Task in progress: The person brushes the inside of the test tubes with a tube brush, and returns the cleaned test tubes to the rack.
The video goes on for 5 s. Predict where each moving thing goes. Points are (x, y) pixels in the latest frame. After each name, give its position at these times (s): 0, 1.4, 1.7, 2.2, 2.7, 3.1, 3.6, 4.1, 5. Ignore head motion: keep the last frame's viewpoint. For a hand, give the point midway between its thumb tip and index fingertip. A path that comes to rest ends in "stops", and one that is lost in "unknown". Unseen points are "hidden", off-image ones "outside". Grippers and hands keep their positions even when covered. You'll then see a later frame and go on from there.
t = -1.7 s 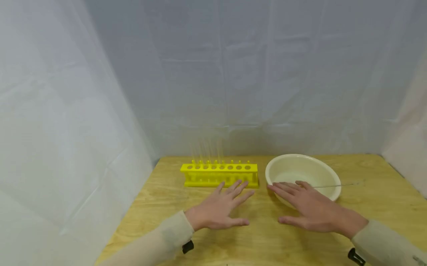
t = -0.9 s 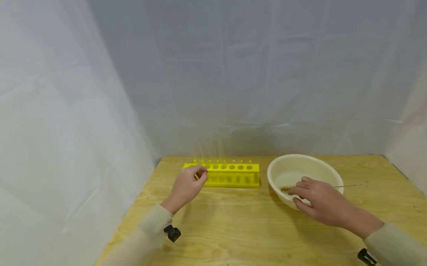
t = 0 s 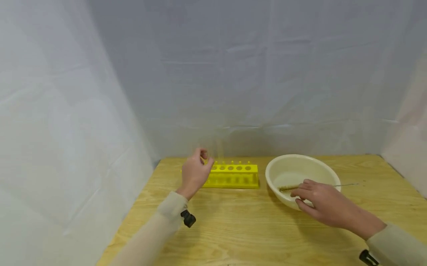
wire tube brush with brown bristles: (322, 185) (322, 185) (322, 185) (322, 185) (322, 185) (322, 187) (319, 178) (320, 175) (322, 172)
left hand: (206, 154) (193, 154) stops
right hand: (286, 198) (293, 197) (295, 196) (307, 186) (325, 184) (325, 181) (323, 170) (326, 166) (334, 161)

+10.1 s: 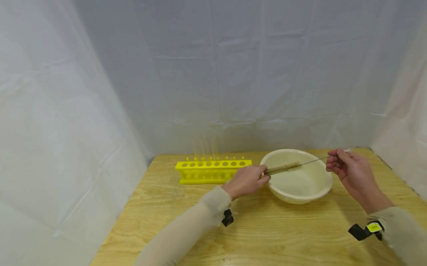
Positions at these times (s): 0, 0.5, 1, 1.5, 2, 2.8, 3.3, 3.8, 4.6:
wire tube brush with brown bristles: (308, 163) (294, 166) (283, 169) (273, 174) (274, 173) (274, 175) stops
right hand: (323, 152) (310, 154) (299, 157) (288, 161) (299, 164) (291, 169) (293, 172) (292, 171) (293, 177)

